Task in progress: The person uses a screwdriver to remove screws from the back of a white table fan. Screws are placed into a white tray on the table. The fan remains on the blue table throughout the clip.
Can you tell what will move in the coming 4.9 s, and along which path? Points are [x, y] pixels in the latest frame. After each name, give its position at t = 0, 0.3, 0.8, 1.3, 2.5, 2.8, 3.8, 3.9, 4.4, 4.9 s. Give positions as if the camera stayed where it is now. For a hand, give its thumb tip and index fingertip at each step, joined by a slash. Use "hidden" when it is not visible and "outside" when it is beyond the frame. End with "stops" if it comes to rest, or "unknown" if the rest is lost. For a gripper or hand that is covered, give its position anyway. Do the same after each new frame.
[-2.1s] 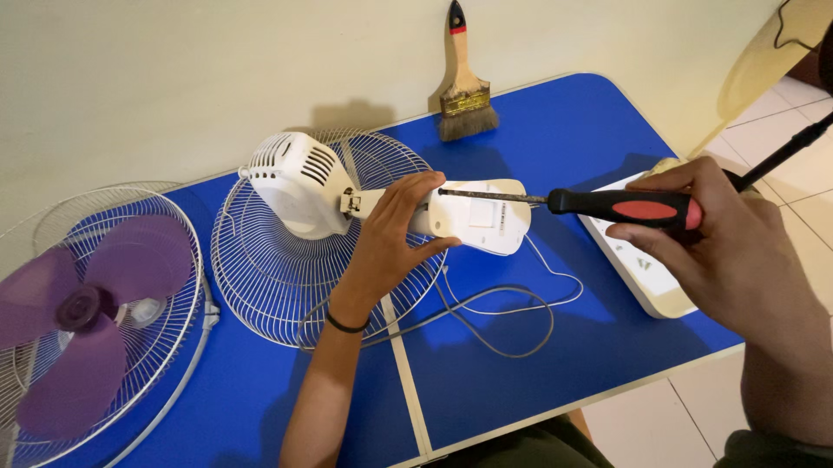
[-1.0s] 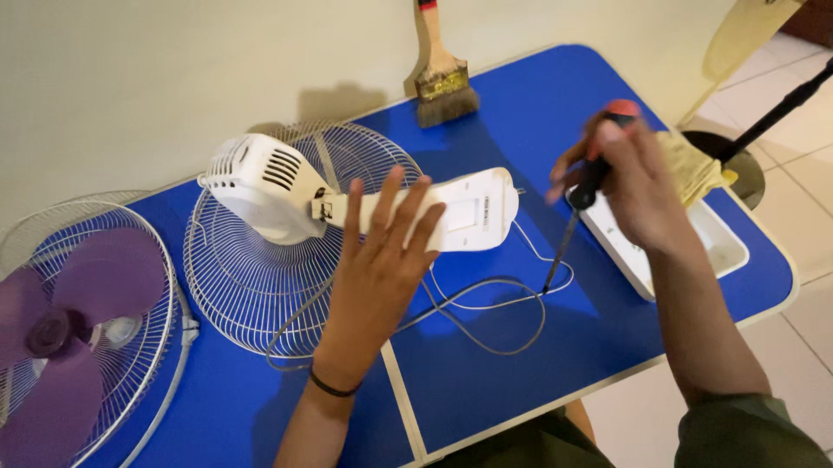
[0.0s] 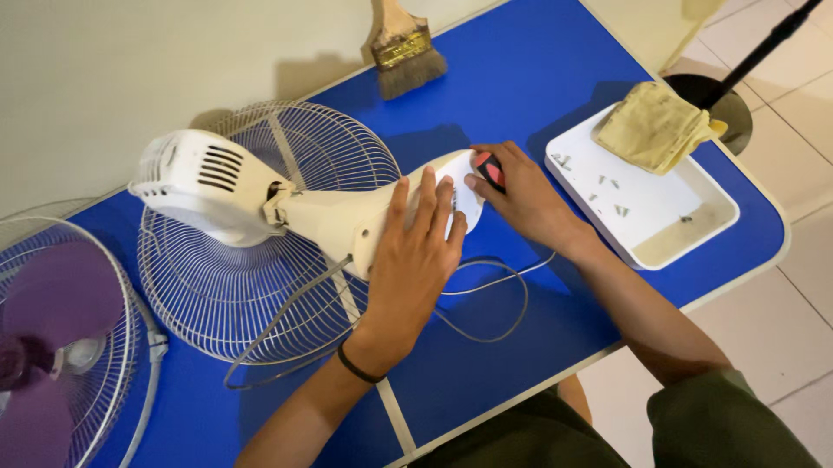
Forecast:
black and red screwdriver: [493, 174] [500, 175] [623, 162] [613, 180] [632, 179] [632, 177] [483, 246] [454, 264] [405, 271] [399, 248]
white fan body with motor and base: [312, 216] [312, 216] [312, 216] [312, 216] [312, 216] [312, 216] [312, 216] [312, 216] [298, 212] [296, 211]
small metal screw: hidden hidden hidden hidden [606, 178] [590, 178] [430, 259] [404, 278] [360, 285] [355, 275]
left hand: [440, 238]/[450, 208] [455, 229]/[461, 205] [547, 222]/[562, 198] [579, 185]/[589, 172] [599, 177]/[599, 178] [589, 184]/[587, 176] [393, 296]/[396, 257] [364, 310]/[354, 248] [355, 299]/[333, 227] [354, 282]/[328, 231]
right hand: [470, 179]/[475, 151] [475, 181]/[484, 147] [604, 168]/[612, 162] [609, 185]/[616, 172] [611, 183]/[623, 177] [602, 180]/[609, 177] [448, 275]/[448, 251] [423, 290]/[417, 265] [381, 295]/[371, 267] [374, 272]/[369, 248]

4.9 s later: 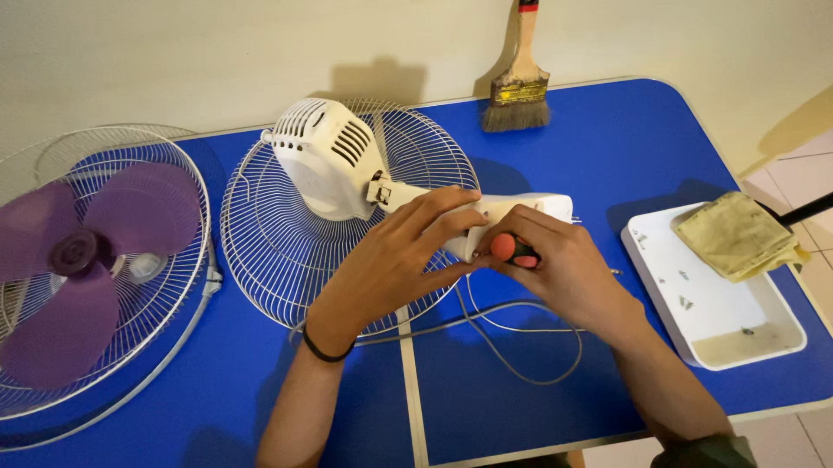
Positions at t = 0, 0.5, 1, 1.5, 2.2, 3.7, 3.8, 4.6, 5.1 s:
black and red screwdriver: [519, 254] [520, 248] [525, 248] [528, 245] [528, 249] [536, 244] [574, 231] [685, 261] [680, 262]
left hand: [478, 271]/[479, 217] [480, 268]/[479, 242] stops
right hand: [487, 269]/[491, 246] [483, 265]/[495, 241] [490, 265]/[499, 241] [493, 259]/[500, 238] [496, 267]/[498, 241] [500, 259]/[512, 233] [538, 250]/[550, 215] [759, 288]/[795, 260] [771, 289]/[792, 265]

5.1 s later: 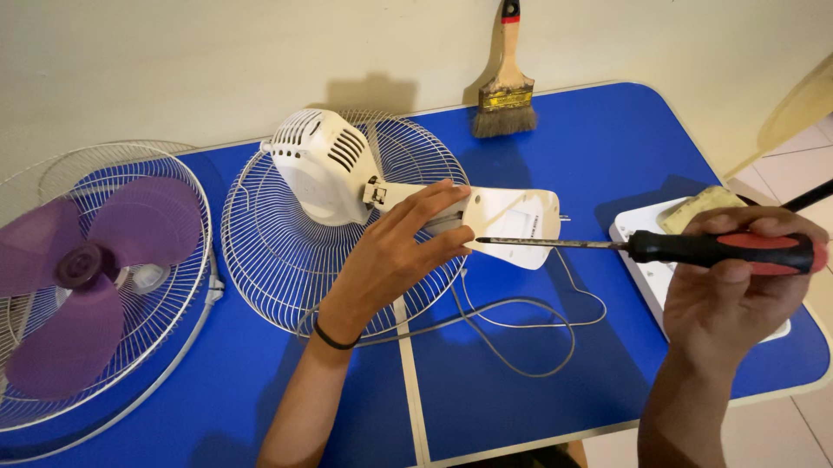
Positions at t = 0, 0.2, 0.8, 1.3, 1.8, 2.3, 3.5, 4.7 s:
black and red screwdriver: [651, 247] [646, 247] [642, 261] [641, 258] [640, 259] [636, 251] [633, 257] [632, 264]
right hand: [730, 265]/[750, 244] [724, 268]/[749, 240] [757, 286]/[758, 251] [745, 279]/[761, 260] [726, 287]/[762, 260] [726, 267]/[759, 234] [721, 270]/[762, 233] [693, 288]/[747, 272]

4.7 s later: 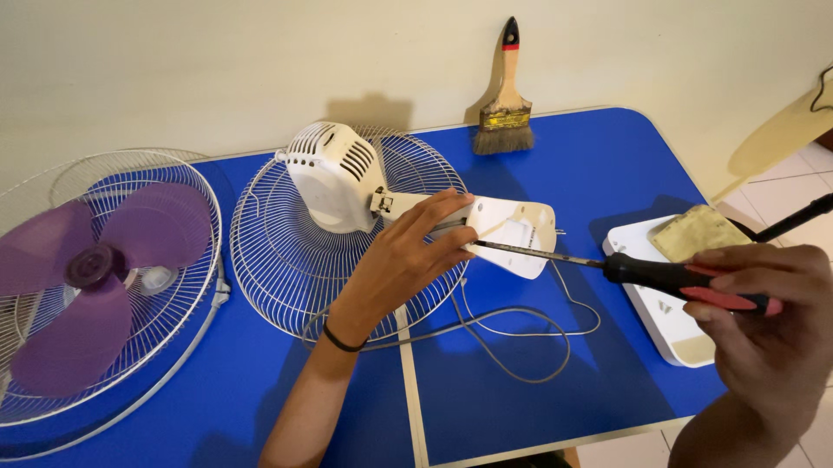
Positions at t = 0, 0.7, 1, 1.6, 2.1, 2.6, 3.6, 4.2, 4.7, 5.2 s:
black and red screwdriver: [627, 270] [626, 265] [626, 268] [624, 265] [626, 263] [622, 270] [622, 249] [617, 255] [616, 251] [618, 242]
white fan body with motor and base: [400, 204] [400, 204] [403, 203] [406, 202] [405, 204] [405, 204] [405, 203] [402, 203] [403, 204] [420, 203]
right hand: [685, 293]/[734, 277] [693, 284]/[727, 253] [695, 296]/[754, 262] [702, 292]/[747, 257] [684, 292]/[733, 253] [683, 299]/[742, 263] [689, 284]/[729, 229] [677, 290]/[720, 250] [669, 280]/[713, 237] [675, 270]/[698, 232]

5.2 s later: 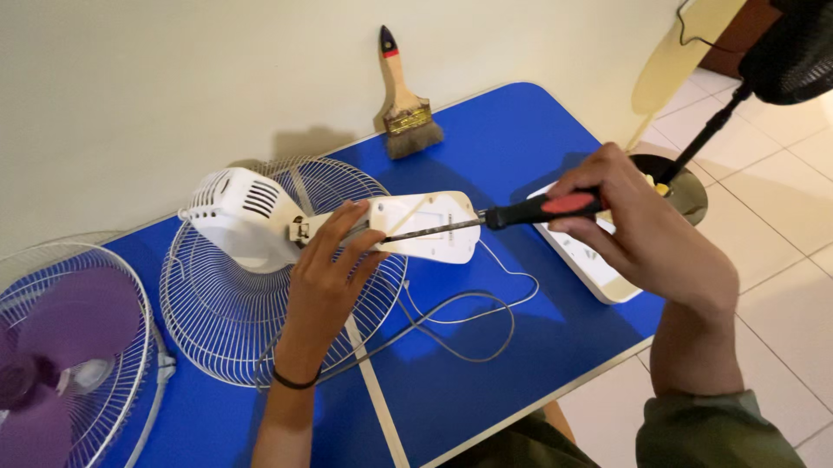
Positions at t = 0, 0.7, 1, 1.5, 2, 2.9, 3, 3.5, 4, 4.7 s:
black and red screwdriver: [500, 217] [500, 213] [500, 226] [502, 231] [497, 229] [497, 230] [496, 230] [496, 226] [498, 230] [497, 234]
right hand: [552, 230]/[561, 190] [545, 218]/[564, 181] [552, 250]/[563, 204] [552, 253]/[578, 195] [561, 257]/[579, 214] [557, 247]/[569, 208] [548, 244]/[573, 202] [552, 248]/[584, 201] [557, 250]/[571, 205] [555, 261]/[581, 212]

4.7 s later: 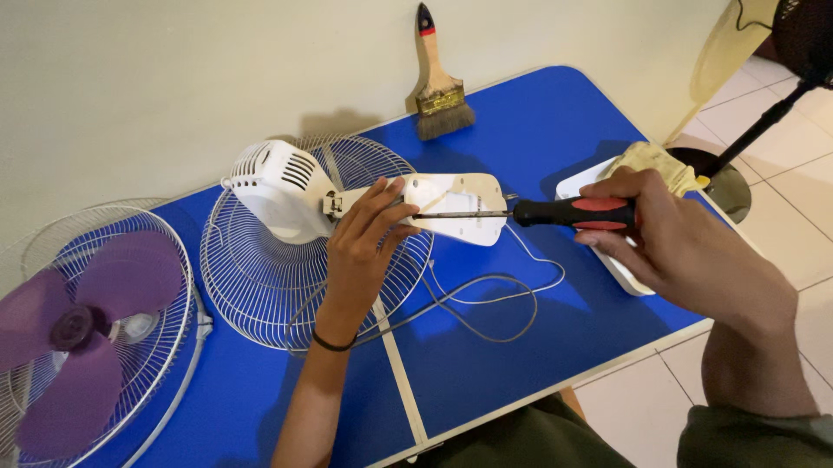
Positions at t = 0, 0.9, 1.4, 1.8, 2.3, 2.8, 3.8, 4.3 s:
black and red screwdriver: [527, 213] [529, 215] [531, 215] [532, 217] [531, 218] [529, 226] [569, 223] [570, 217]
white fan body with motor and base: [350, 202] [348, 203] [349, 201] [349, 201] [348, 201] [350, 202] [350, 209] [355, 218]
left hand: [416, 232]/[415, 209] [416, 232]/[413, 211] [418, 230]/[415, 210] [419, 232]/[415, 211] [418, 231]/[414, 209] [418, 231]/[415, 210] [411, 259]/[418, 227] [424, 249]/[433, 229]
right hand: [584, 243]/[615, 196] [584, 241]/[612, 193] [583, 243]/[620, 196] [582, 246]/[620, 197] [577, 249]/[616, 201] [575, 258]/[611, 209] [570, 206]/[581, 184] [561, 195]/[570, 180]

